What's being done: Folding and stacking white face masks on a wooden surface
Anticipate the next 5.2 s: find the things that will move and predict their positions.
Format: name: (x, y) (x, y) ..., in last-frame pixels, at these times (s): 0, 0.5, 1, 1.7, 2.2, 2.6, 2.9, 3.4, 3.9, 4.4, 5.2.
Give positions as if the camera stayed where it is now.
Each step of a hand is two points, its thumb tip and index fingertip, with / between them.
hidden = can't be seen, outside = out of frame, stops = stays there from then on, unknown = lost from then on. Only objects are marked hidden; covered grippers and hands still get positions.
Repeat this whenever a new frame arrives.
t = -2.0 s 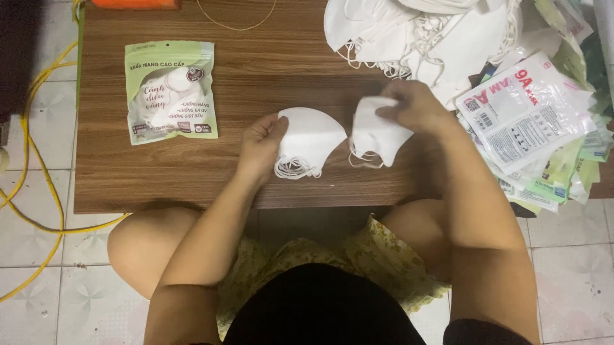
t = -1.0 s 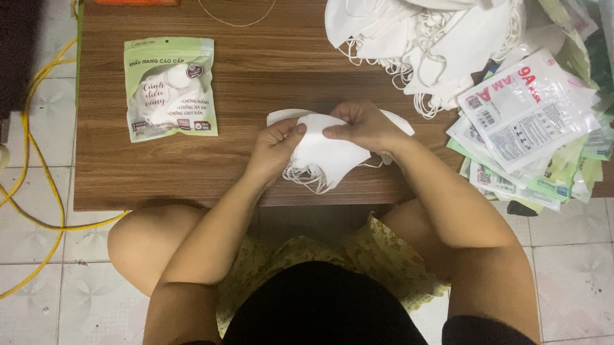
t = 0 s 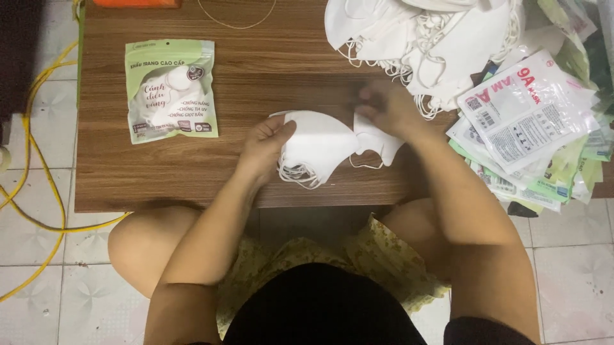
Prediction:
stack of white face masks: (305, 149) (306, 148) (306, 148) (301, 155) (299, 157) (299, 143) (320, 141) (377, 107) (372, 109) (359, 115) (359, 115)
white face mask: (376, 138) (381, 136) (381, 97) (337, 148) (304, 124) (254, 96) (256, 105) (299, 137) (285, 134) hidden hidden
white face mask: hidden hidden hidden hidden hidden hidden hidden (382, 99) (360, 116) (324, 141) (322, 144)
left hand: (291, 123)/(296, 119) (291, 125)/(294, 121) (287, 126)/(290, 117) (299, 126)/(302, 121) (275, 113)/(277, 103) (223, 92)/(224, 82) (234, 93)/(236, 84) (281, 118)/(281, 111) (284, 117)/(284, 111) (296, 123)/(298, 115) (307, 140)/(312, 123)
right hand: (362, 111)/(363, 96) (376, 121)/(377, 112) (389, 77)/(392, 73) (331, 124)/(333, 117) (345, 92)/(336, 104) (293, 141)/(309, 106) (317, 136)/(325, 110) (387, 105)/(393, 76) (368, 101)/(371, 92) (326, 123)/(333, 118) (320, 136)/(328, 120)

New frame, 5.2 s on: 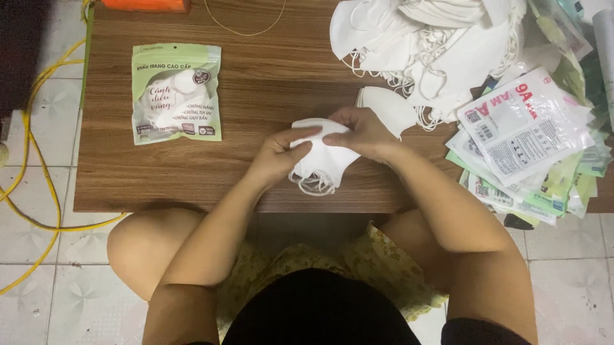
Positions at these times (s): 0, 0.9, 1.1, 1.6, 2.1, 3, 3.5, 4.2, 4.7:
white face mask: (323, 150) (315, 147) (316, 148) (314, 148) (305, 144) hidden hidden hidden hidden
white face mask: (388, 107) (388, 107) (376, 116) (376, 112) (359, 131) (322, 151) (318, 149) hidden hidden
white face mask: hidden hidden hidden hidden hidden (375, 116) (376, 117) (337, 148) (331, 152)
left hand: (309, 146)/(314, 130) (298, 142)/(308, 134) (296, 142)/(306, 133) (296, 143)/(305, 134) (304, 131)/(301, 131) (305, 135)/(306, 137) (299, 132)/(301, 135) (300, 131)/(304, 135) (302, 134)/(307, 137)
right hand: (323, 143)/(330, 127) (373, 103)/(389, 83) (372, 127)/(380, 92) (385, 117)/(390, 92) (363, 114)/(366, 103) (378, 119)/(381, 92) (385, 105)/(384, 93) (340, 130)/(342, 124) (332, 133)/(334, 127)

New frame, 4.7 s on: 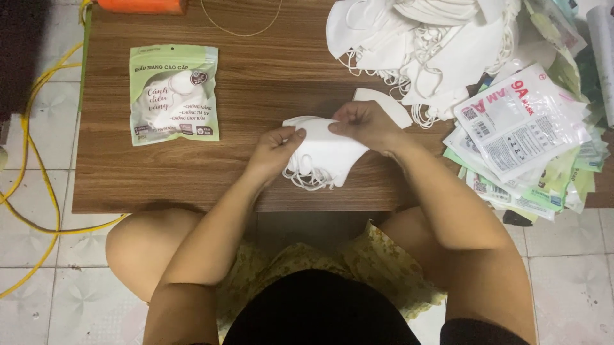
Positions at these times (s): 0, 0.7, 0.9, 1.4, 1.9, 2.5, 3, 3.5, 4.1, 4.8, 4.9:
white face mask: (330, 149) (322, 146) (318, 144) hidden hidden hidden hidden hidden hidden hidden hidden
white face mask: (384, 105) (384, 105) (370, 112) (343, 141) (331, 152) (323, 147) (323, 147) (322, 147) (312, 146) hidden hidden
white face mask: hidden hidden hidden hidden (373, 110) (373, 110) (373, 110) (370, 113) (359, 121) (330, 148) (329, 149)
right hand: (330, 130)/(333, 124) (375, 119)/(377, 89) (380, 96)/(376, 84) (344, 125)/(347, 116) (330, 134)/(333, 128) (369, 122)/(379, 91) (369, 122)/(382, 91) (377, 120)/(384, 97) (365, 107)/(367, 102) (332, 136)/(336, 128) (329, 135)/(335, 129)

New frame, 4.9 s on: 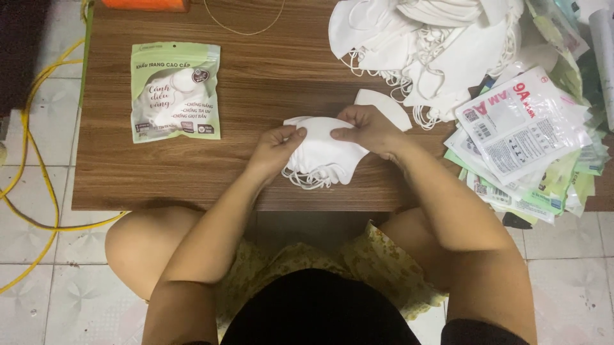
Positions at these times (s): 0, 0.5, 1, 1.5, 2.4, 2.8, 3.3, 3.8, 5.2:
white face mask: (331, 148) (322, 144) (325, 148) (315, 142) hidden hidden hidden hidden hidden
white face mask: (384, 105) (378, 109) (372, 111) (374, 117) (332, 145) (328, 147) (321, 146) (320, 145) hidden
white face mask: hidden hidden hidden hidden hidden (370, 112) (370, 112) (371, 114) (330, 148)
right hand: (331, 134)/(336, 128) (357, 109)/(357, 102) (372, 119)/(381, 87) (382, 97)/(383, 87) (348, 105)/(343, 106) (374, 119)/(379, 93) (380, 118)/(380, 90) (372, 117)/(384, 94) (328, 134)/(334, 132)

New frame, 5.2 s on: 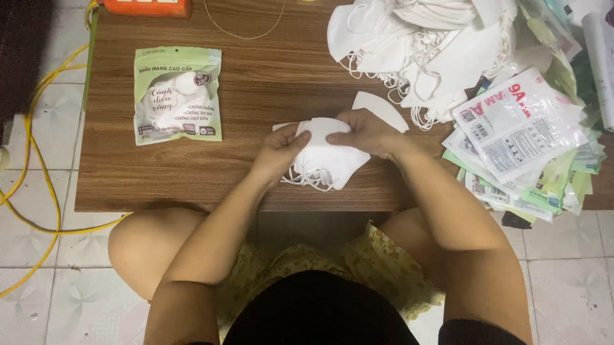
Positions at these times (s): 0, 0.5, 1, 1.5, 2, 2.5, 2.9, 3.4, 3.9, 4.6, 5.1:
white face mask: (381, 109) (381, 109) (381, 109) (381, 109) (381, 109) (381, 109) (366, 124) (365, 120) (335, 154) (316, 158) (317, 157)
white face mask: hidden hidden hidden hidden hidden hidden hidden hidden (372, 103) (368, 121) (367, 120)
left hand: (306, 135)/(308, 129) (309, 138)/(310, 132) (303, 134)/(304, 129) (304, 136)/(305, 130) (304, 136)/(306, 130) (304, 137)/(306, 131) (303, 137)/(305, 131) (300, 140)/(295, 114) (304, 129)/(306, 132) (299, 135)/(302, 136) (298, 134)/(300, 133)
right hand: (328, 138)/(334, 136) (321, 142)/(328, 141) (372, 122)/(373, 97) (370, 123)/(375, 94) (376, 121)/(378, 97) (380, 123)/(378, 102) (379, 121)/(379, 98) (380, 100)/(376, 91) (334, 131)/(337, 122) (371, 116)/(379, 99) (368, 115)/(373, 106)

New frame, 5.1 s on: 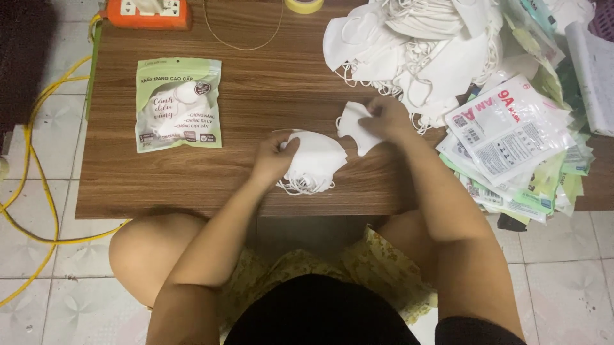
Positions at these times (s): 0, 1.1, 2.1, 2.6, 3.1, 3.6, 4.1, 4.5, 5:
white face mask: (361, 127) (323, 157) (279, 121) (287, 130) (290, 134) (291, 138) (289, 136) hidden hidden
white face mask: hidden hidden hidden hidden (389, 105) (384, 102) (348, 122) (317, 152) (312, 148)
stack of white face masks: (310, 163) (303, 177) (382, 104) (379, 104) (379, 105) (387, 107) stops
left hand: (295, 140)/(297, 140) (299, 137)/(306, 134) (241, 106)/(247, 102) (255, 110)/(262, 106) (262, 115)/(269, 110) (266, 118)/(273, 114) (270, 121)/(277, 117) (288, 131)/(295, 129) (286, 130)/(293, 129)
right hand: (362, 123)/(366, 113) (323, 129)/(324, 135) (396, 103)/(403, 81) (395, 102)/(398, 91) (401, 96)/(399, 81) (394, 108)/(398, 90) (359, 109)/(359, 99) (317, 133)/(320, 131) (356, 100)/(355, 99)

